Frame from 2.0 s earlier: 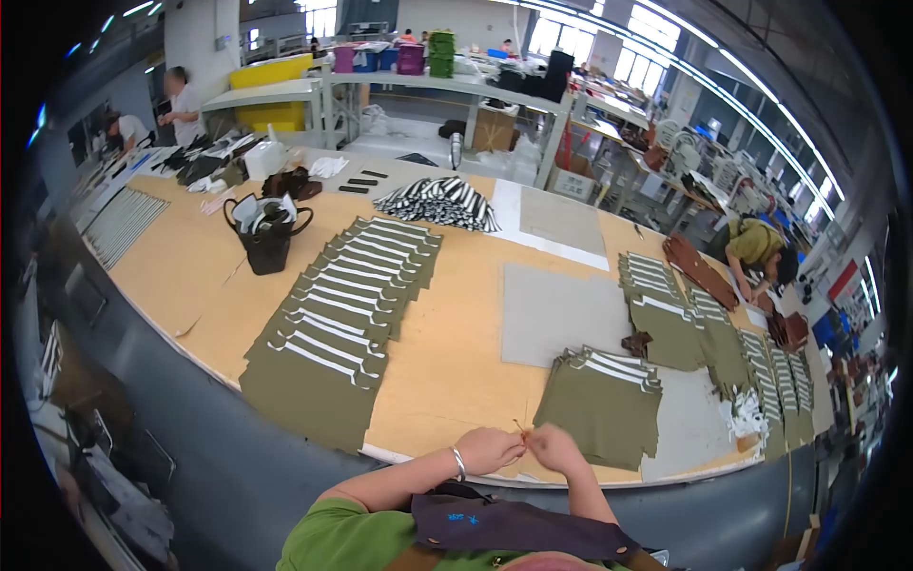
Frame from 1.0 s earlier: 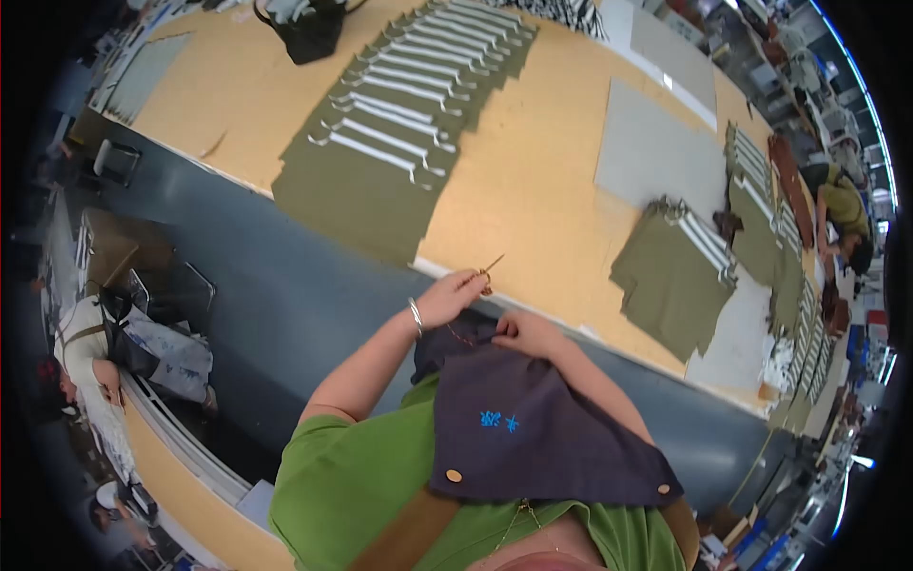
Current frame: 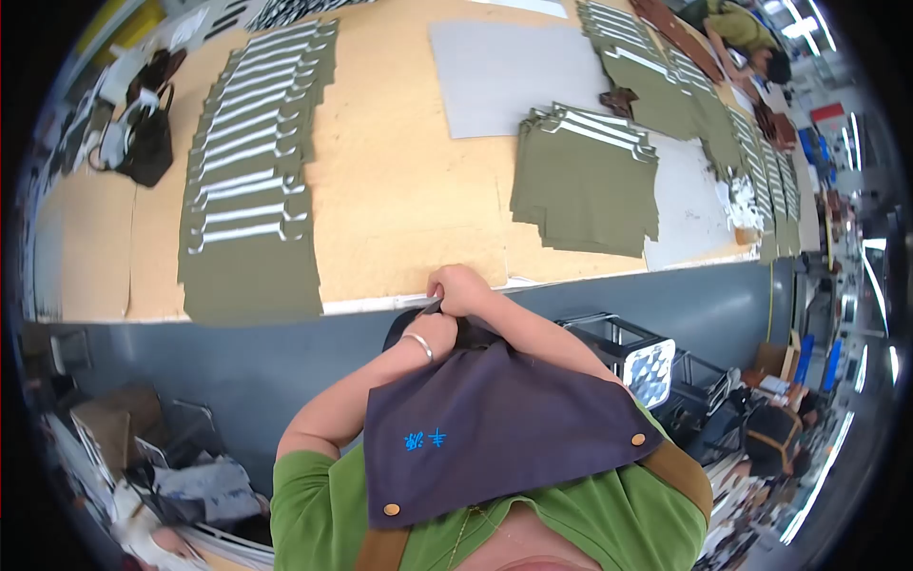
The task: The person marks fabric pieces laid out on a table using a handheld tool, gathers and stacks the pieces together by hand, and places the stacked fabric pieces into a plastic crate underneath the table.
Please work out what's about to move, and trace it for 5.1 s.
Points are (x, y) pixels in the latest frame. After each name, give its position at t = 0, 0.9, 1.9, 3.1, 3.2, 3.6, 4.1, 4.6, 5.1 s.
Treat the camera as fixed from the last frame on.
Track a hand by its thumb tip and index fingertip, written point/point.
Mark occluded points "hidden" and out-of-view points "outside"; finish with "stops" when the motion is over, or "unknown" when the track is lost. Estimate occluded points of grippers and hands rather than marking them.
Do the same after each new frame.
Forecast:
stack of olive fabric pieces with white strips: (586, 180) (592, 184) (788, 231) (787, 319) (786, 315) (773, 302) (753, 308) (715, 302) (693, 294)
left hand: (449, 333)/(445, 326) (544, 171)/(516, 161) (780, 255)/(789, 240) (787, 331)/(787, 330) (786, 330)/(786, 328) (782, 324)/(781, 319) (767, 330)/(767, 320) (713, 334)/(703, 336) (680, 305)/(674, 298)
right hand: (446, 305)/(433, 296) (616, 351)/(613, 349) (788, 244)/(781, 229) (787, 334)/(786, 328) (787, 330)/(787, 325) (779, 315)/(777, 314) (762, 312)/(755, 313) (731, 297)/(724, 297) (715, 296)/(710, 295)

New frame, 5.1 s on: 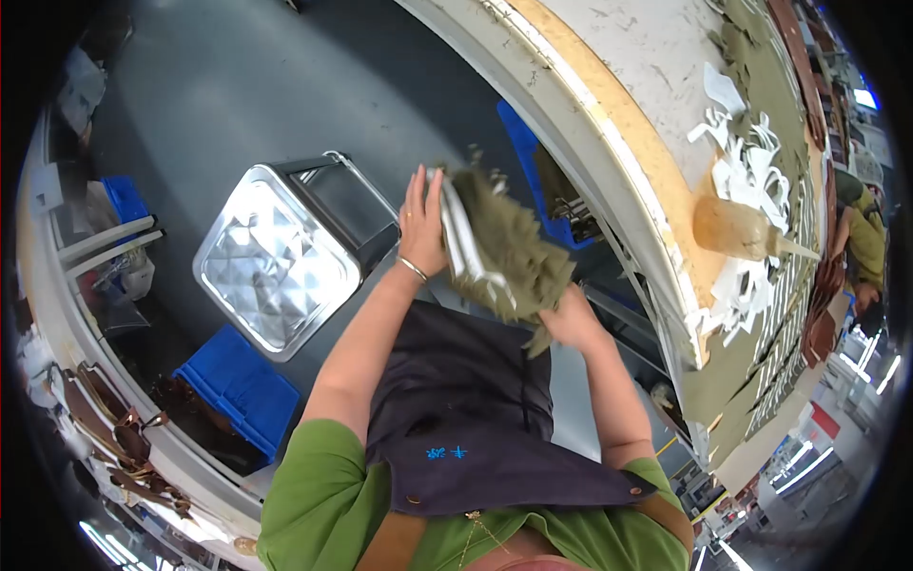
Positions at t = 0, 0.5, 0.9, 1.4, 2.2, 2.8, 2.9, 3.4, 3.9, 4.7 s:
stack of olive fabric pieces with white strips: (502, 250) (509, 242) (522, 165) (565, 159) (591, 163) (590, 172) (589, 168) hidden hidden hidden
left hand: (454, 236)/(437, 174) (472, 230)/(472, 217) (469, 160)/(470, 147) (590, 205)/(594, 193) (523, 242)/(532, 229) (515, 241)/(523, 227) (516, 242)/(525, 228) (494, 243)/(495, 235) (430, 287)/(426, 278) unknown
right hand: (541, 304)/(533, 294) (551, 263)/(547, 257) (581, 168)/(587, 151) (592, 190)/(616, 190) (586, 192)/(603, 198) (601, 219)/(617, 222) (596, 219)/(612, 217) (583, 225)/(607, 220) (538, 369)/(538, 368) (502, 478)/(502, 472)

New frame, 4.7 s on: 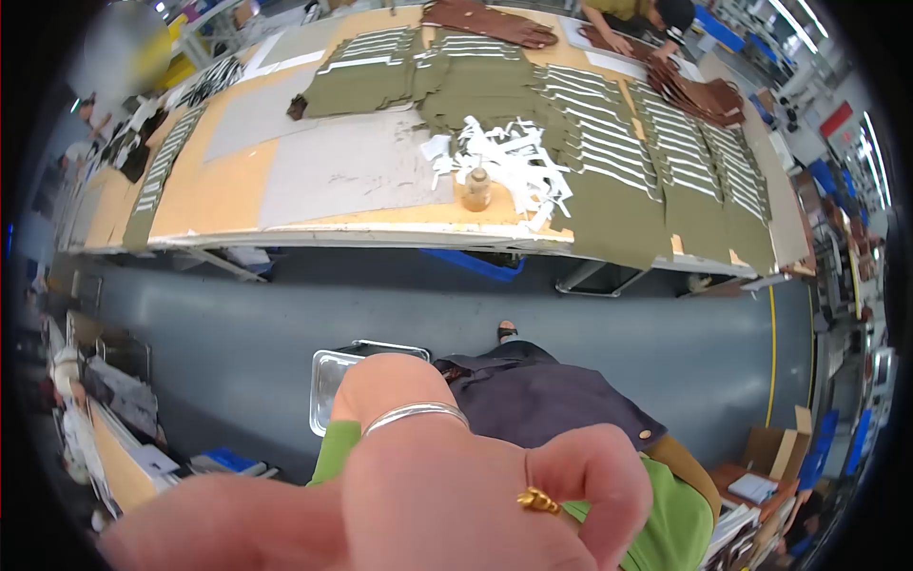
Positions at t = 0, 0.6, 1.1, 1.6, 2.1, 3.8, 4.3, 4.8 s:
right hand: (578, 421)/(580, 420) (562, 282)/(559, 279) (530, 246)/(520, 246) (413, 229)/(408, 226) (366, 183)/(365, 187) (762, 311)/(771, 255) (633, 243)/(652, 158) (300, 97)/(333, 56)

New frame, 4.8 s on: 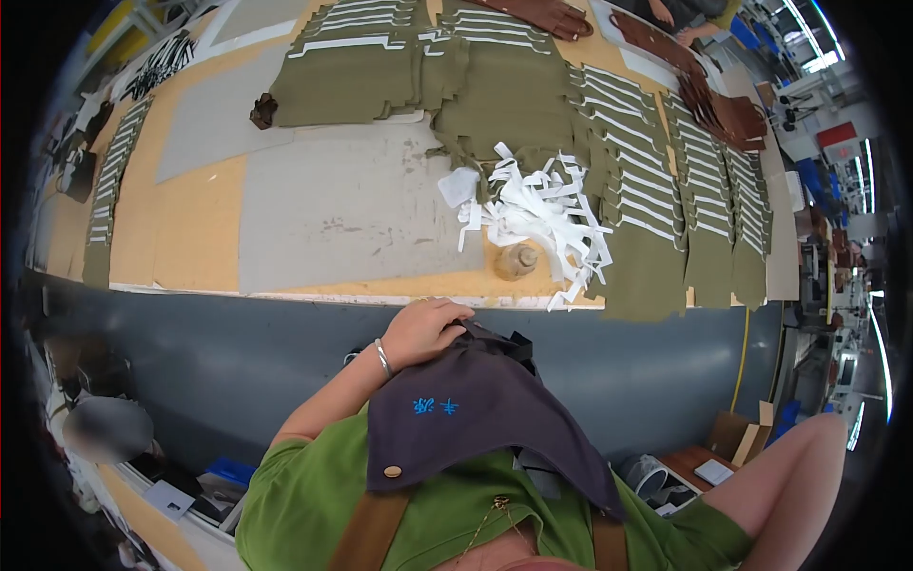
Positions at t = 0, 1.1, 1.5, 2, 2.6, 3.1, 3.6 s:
left hand: (460, 330)/(468, 314) (402, 308)/(408, 294) (420, 309)/(428, 293) (410, 326)/(414, 308) (379, 314)/(374, 293) (212, 189)/(217, 191) (208, 141)/(212, 146)
right hand: outside (523, 359)/(525, 361) (557, 406)/(557, 407) (542, 367)/(543, 368) (570, 333)/(574, 332) (460, 319)/(470, 321) (385, 328)/(399, 332)

